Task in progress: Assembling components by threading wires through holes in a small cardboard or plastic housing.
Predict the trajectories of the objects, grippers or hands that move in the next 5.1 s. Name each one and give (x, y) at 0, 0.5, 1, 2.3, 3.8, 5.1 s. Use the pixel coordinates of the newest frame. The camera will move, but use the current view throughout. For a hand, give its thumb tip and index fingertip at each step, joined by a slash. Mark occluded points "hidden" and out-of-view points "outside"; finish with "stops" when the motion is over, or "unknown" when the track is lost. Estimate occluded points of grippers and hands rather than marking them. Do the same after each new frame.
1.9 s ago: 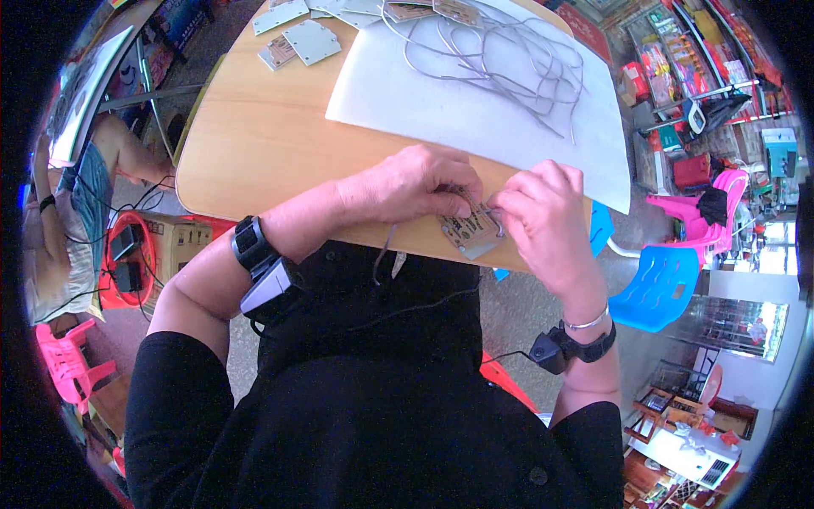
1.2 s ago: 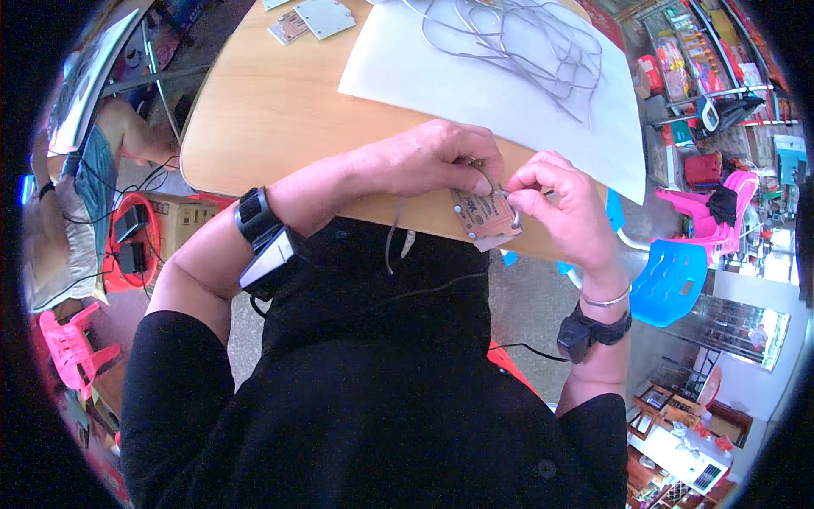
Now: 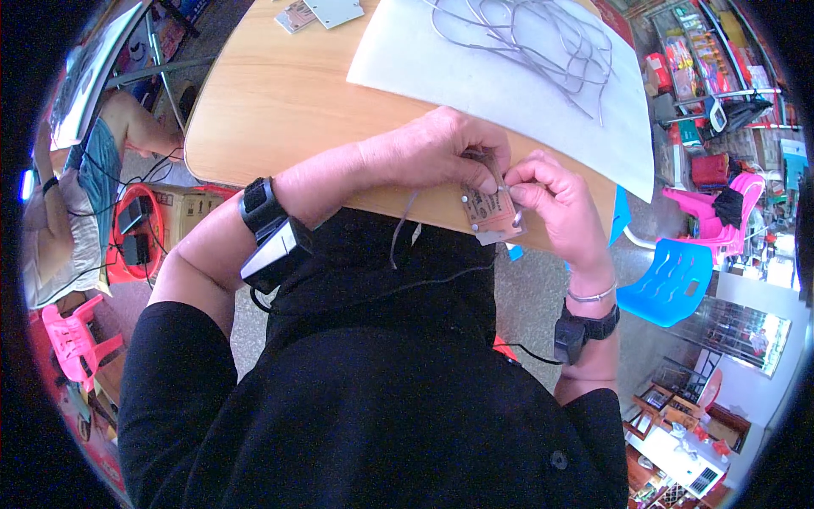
small brown printed cardboard housing: (491, 209) (486, 201) (489, 189) (482, 207) (494, 193) (491, 175)
grey cord: (406, 216) (404, 210) (408, 203) (391, 225) (410, 209) (409, 203)
left hand: (487, 190)/(494, 175) (488, 179)/(493, 164) (495, 166)/(499, 153) (475, 197)/(485, 175) (490, 170)/(496, 154) (492, 152)/(498, 138)
right hand: (516, 190)/(510, 189) (511, 183)/(510, 179) (524, 177)/(522, 167) (507, 192)/(503, 185) (515, 177)/(510, 172) (521, 168)/(523, 156)

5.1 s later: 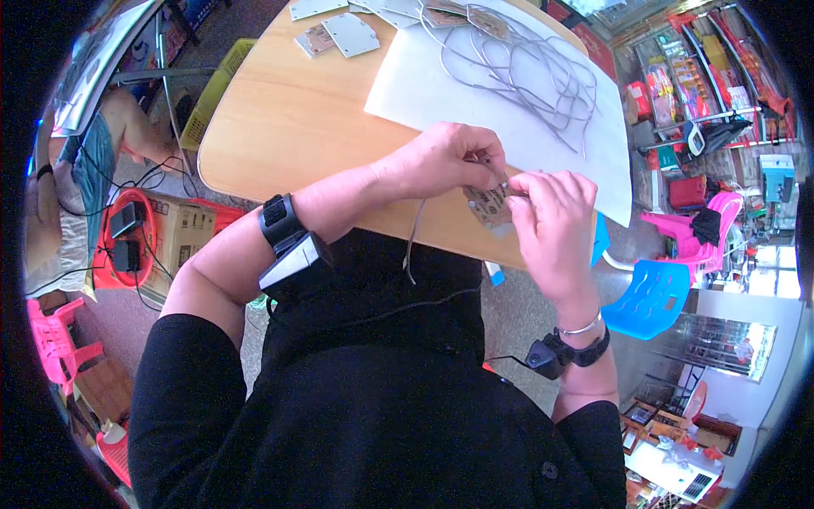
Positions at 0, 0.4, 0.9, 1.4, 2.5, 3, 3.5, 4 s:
small brown printed cardboard housing: (490, 204) (483, 189) (491, 166) (507, 143) (502, 167) (536, 170) (477, 190) (463, 182)
grey cord: (416, 227) (417, 220) (461, 186) (470, 165) (454, 114) (502, 126) (498, 133) (554, 159)
left hand: (491, 183)/(496, 171) (492, 171)/(498, 150) (478, 153)/(478, 131) (477, 135)/(483, 120) (459, 93)/(464, 106) (482, 127)/(482, 121) (490, 161)/(490, 151) (479, 151)/(485, 148)
right hand: (517, 198)/(520, 187) (507, 180)/(512, 185) (481, 222)/(482, 220) (517, 223)/(522, 219) (511, 187)/(517, 179) (540, 178)/(534, 177) (533, 190)/(506, 180) (534, 164)/(518, 166)

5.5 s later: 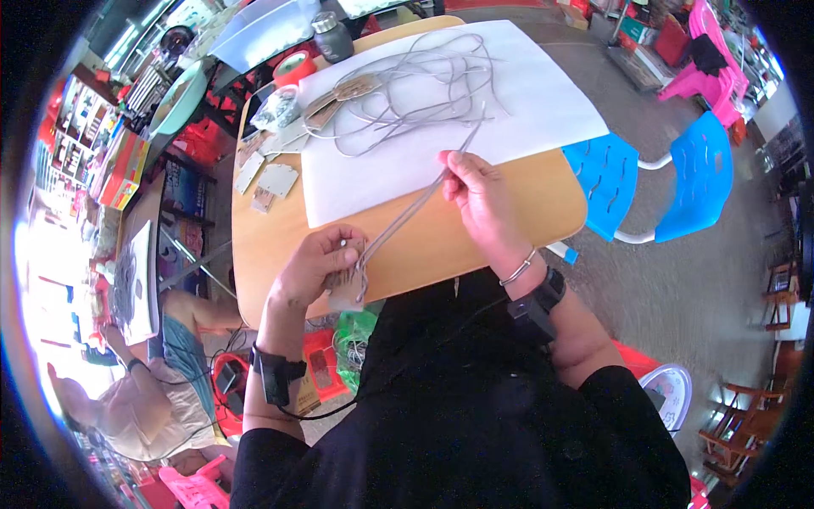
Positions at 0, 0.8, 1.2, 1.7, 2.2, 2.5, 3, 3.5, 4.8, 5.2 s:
small brown printed cardboard housing: (346, 280) (394, 205) (394, 208) (408, 218) (412, 212) (400, 219) (407, 195) (408, 217) (416, 193) (413, 202)
grey cord: (410, 211) (384, 156) (387, 164) (385, 183) (375, 199) (377, 199) (405, 217) (410, 238) (423, 181) (417, 176)
left hand: (359, 258)/(360, 242) (356, 183)/(387, 189) (357, 193)/(394, 199) (378, 211)/(400, 203) (387, 212)/(413, 213) (388, 205)/(410, 210) (383, 195)/(403, 195) (394, 206)/(412, 213) (395, 204)/(408, 194) (393, 200)/(409, 197)
right hand: (450, 156)/(437, 160) (418, 198)/(413, 187) (419, 198)/(407, 184) (431, 209)/(416, 191) (421, 214)/(416, 182) (405, 220)/(400, 210) (415, 257)/(408, 251) (391, 190)/(394, 192) (418, 149)/(420, 146) (408, 132)/(407, 131)

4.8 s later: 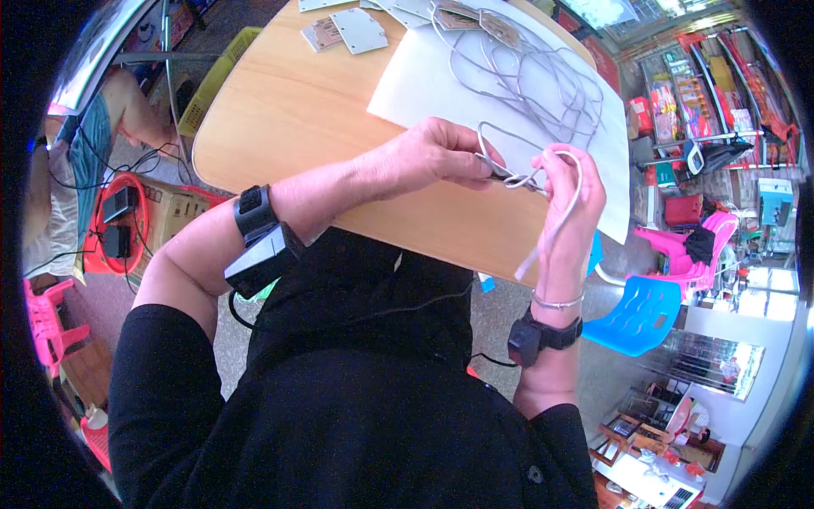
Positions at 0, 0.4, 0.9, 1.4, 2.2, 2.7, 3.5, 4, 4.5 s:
small brown printed cardboard housing: (511, 179) (497, 181) (500, 189) (504, 185) (505, 158) (503, 187) (499, 173) (492, 160) (491, 157)
grey cord: (528, 177) (534, 172) (530, 169) (525, 160) (493, 166) (513, 179) (475, 180) (478, 168) (478, 174)
left hand: (487, 170)/(497, 171) (486, 165)/(491, 172) (487, 168)/(494, 173) (486, 166)/(491, 174) (482, 141)/(491, 146) (485, 169)/(487, 172) (470, 155)/(473, 157) (468, 138)/(469, 143) (469, 138)/(472, 140)
right hand: (552, 152)/(550, 149) (576, 143)/(570, 138) (565, 128)/(559, 135) (553, 125)/(558, 132) (495, 211)/(504, 200) (547, 135)/(539, 134) (599, 147)/(596, 137) (514, 283)/(514, 276) (432, 304)/(428, 298)

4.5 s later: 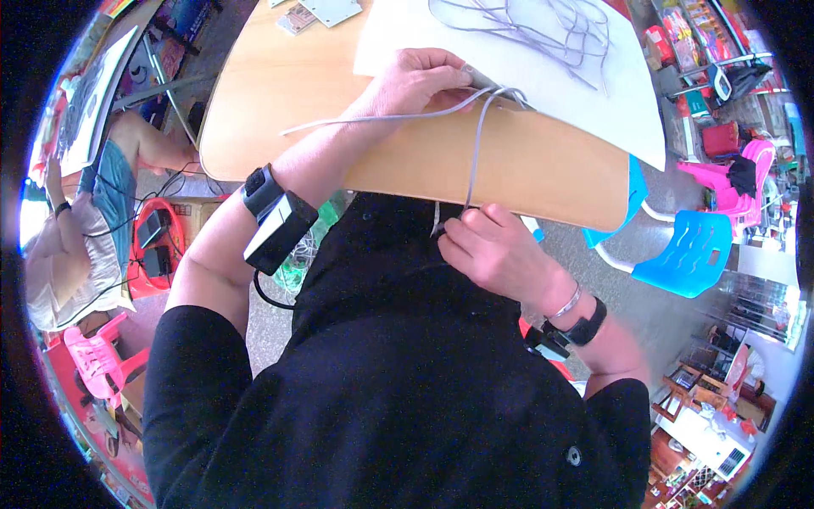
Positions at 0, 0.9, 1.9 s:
grey cord: (485, 108) (531, 115) (477, 109)
left hand: (466, 74)/(472, 77) (480, 90)/(484, 90) (470, 80)/(473, 81)
right hand: (464, 255)/(459, 248) (661, 41)/(646, 18) (494, 81)/(486, 78)

